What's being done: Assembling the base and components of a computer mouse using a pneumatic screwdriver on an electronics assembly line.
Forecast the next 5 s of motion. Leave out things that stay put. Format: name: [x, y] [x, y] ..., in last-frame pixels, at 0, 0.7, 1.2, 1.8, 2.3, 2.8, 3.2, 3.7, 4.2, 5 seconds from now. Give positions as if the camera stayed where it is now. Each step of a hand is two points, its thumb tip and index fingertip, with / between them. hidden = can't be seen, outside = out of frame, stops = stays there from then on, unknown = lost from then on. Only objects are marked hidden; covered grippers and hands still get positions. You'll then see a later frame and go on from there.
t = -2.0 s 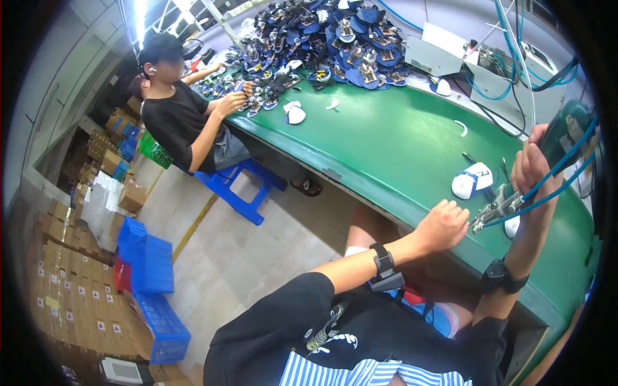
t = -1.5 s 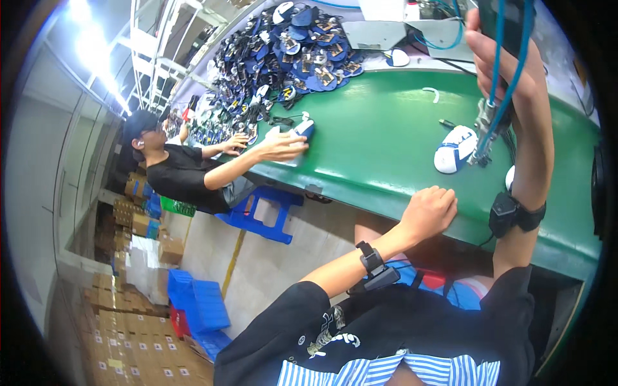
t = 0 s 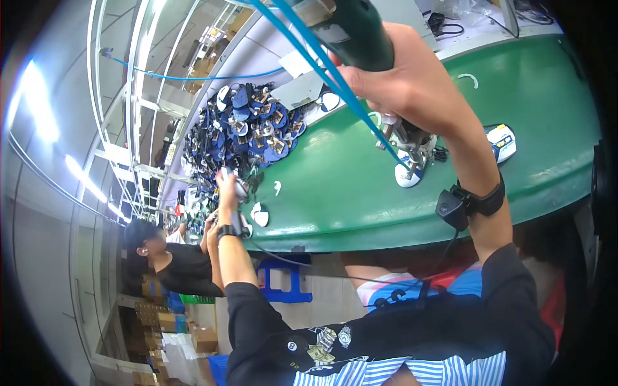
green pneumatic screwdriver: [379, 77] [333, 168] [306, 144] [359, 98] hidden hidden hidden hidden hidden hidden
blue and white wired mouse: [232, 182] [375, 242] [374, 194] [381, 171] [367, 163] [369, 170] [372, 171] [367, 175] [364, 178] [362, 180]
left hand: [235, 176]/[225, 169] [353, 234]/[368, 212] [345, 184]/[373, 170] [363, 155]/[386, 150] [345, 146]/[366, 135] [345, 149]/[372, 141] [353, 152]/[384, 148] [340, 146]/[375, 148] [343, 149]/[371, 152] [337, 151]/[372, 153]
right hand: [334, 82]/[342, 76] [282, 141]/[296, 123] [199, 57]/[207, 105] [327, 45]/[312, 48] unknown

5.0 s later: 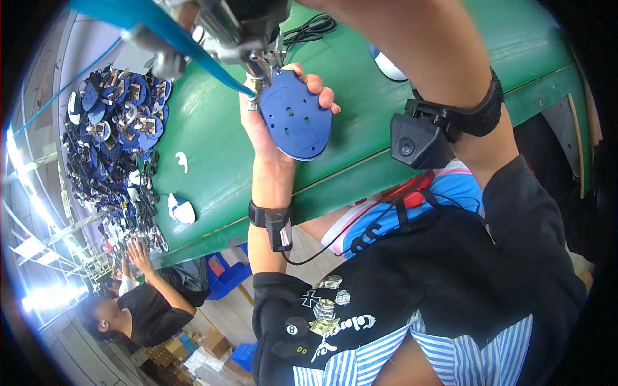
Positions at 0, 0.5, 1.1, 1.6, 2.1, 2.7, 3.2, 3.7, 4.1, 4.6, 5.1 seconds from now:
green pneumatic screwdriver: hidden hidden hidden hidden outside [232, 19] [201, 62] [181, 75] [169, 85] [125, 178] [77, 213]
blue and white wired mouse: [295, 116] [301, 119] [292, 119] [298, 116] [348, 93] [304, 114] [270, 136] [189, 206] [163, 253] [169, 253] [141, 305]
left hand: [239, 85]/[297, 70] [245, 73]/[299, 69] [239, 84]/[297, 69] [242, 84]/[308, 68] [248, 88]/[314, 73] [253, 78]/[302, 72] [248, 82]/[296, 74] [236, 79]/[276, 66] [230, 83]/[270, 67] [230, 84]/[269, 59] [220, 89]/[254, 65]

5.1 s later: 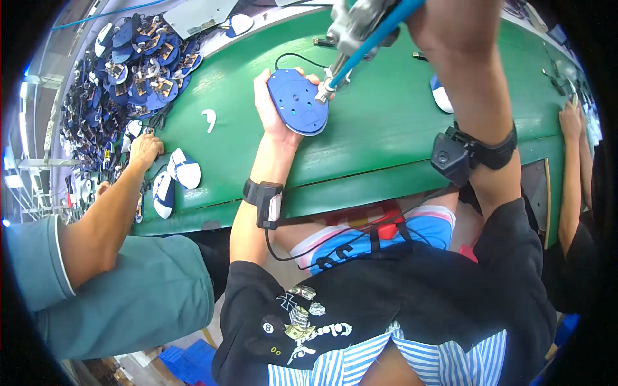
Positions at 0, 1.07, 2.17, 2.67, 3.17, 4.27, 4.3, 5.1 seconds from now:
green pneumatic screwdriver: [369, 14] [385, 17] [359, 34] hidden [569, 98] [565, 97] [565, 97] [557, 80]
blue and white wired mouse: [298, 101] [294, 105] [305, 98] [383, 70] [435, 45] stops
blue and white wired mouse: [184, 169] [184, 169] [184, 169] [184, 169] [197, 159] [306, 99] [320, 113] [181, 106]
left hand: [266, 71]/[303, 64] [264, 68]/[301, 71] [270, 67]/[306, 72] [363, 37]/[330, 37] [215, 143]/[186, 134] [326, 103]/[301, 41] [334, 114]/[316, 56] [195, 84]/[190, 82]

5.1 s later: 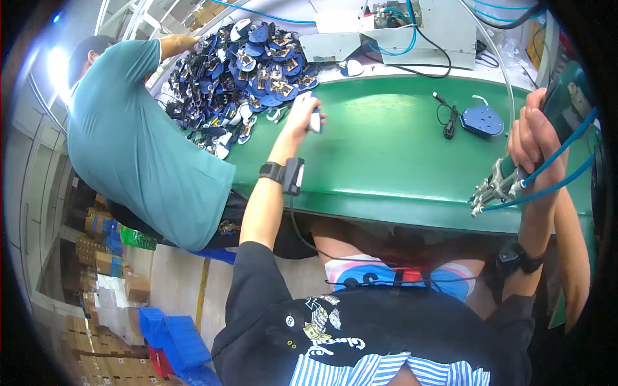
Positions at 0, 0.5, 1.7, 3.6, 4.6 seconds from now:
green pneumatic screwdriver: [536, 140] [515, 135] [468, 104] hidden [447, 142]
blue and white wired mouse: [310, 113] [418, 185] [422, 189] [439, 194] [420, 200]
left hand: [318, 102]/[314, 99] [407, 167]/[429, 161] [407, 167]/[435, 166] [411, 166]/[430, 156] [403, 169]/[427, 157]
right hand: [529, 103]/[527, 110] [513, 85]/[513, 99] [462, 28]/[449, 40] unknown

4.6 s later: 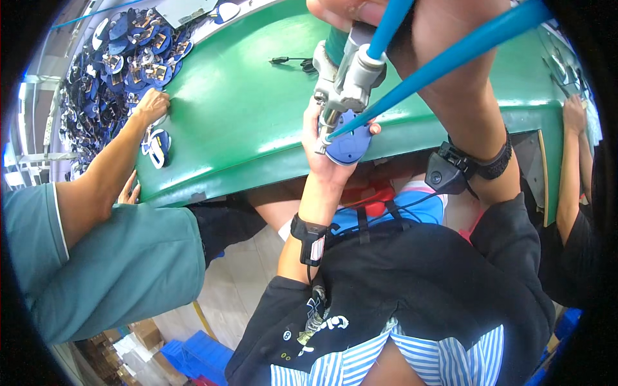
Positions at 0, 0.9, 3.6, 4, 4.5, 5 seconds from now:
green pneumatic screwdriver: [352, 43] [429, 66] hidden [525, 85] [460, 43] [444, 29]
blue and white wired mouse: [347, 133] [339, 128] [324, 67] [334, 57] [369, 43] [377, 42]
left hand: [311, 102]/[338, 77] [298, 101]/[328, 87] [324, 48]/[302, 41] [357, 75]/[302, 38] [372, 76]/[358, 39] [357, 56]/[340, 34]

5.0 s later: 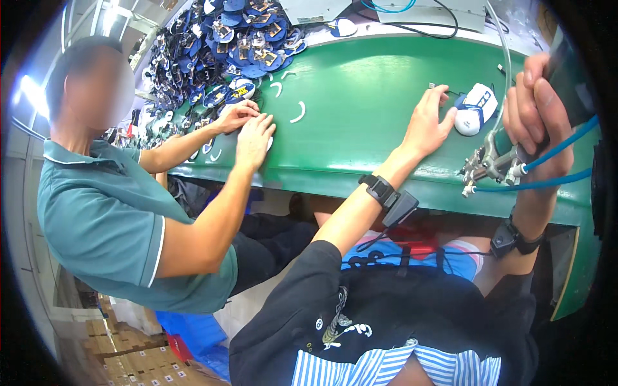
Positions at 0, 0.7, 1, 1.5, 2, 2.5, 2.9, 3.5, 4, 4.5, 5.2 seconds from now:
green pneumatic screwdriver: [526, 125] [512, 58] [527, 66] [538, 78] [528, 75] [530, 74] [532, 75] [509, 86] [462, 74] [451, 85] [451, 82]
blue and white wired mouse: hidden hidden [295, 134] [295, 134] [291, 132] [376, 139] [396, 142] [415, 165] [404, 166] stops
left hand: [454, 114]/[444, 89] [420, 91]/[416, 97] [420, 94]/[417, 98] [324, 137]/[312, 128] [297, 121]/[266, 117] [377, 152]/[358, 121] [398, 155]/[381, 121] [389, 144]/[422, 134] stops
right hand: [538, 71]/[521, 70] outside outside outside/[505, 5] outside/[499, 8] outside/[499, 1] outside/[504, 12] unknown

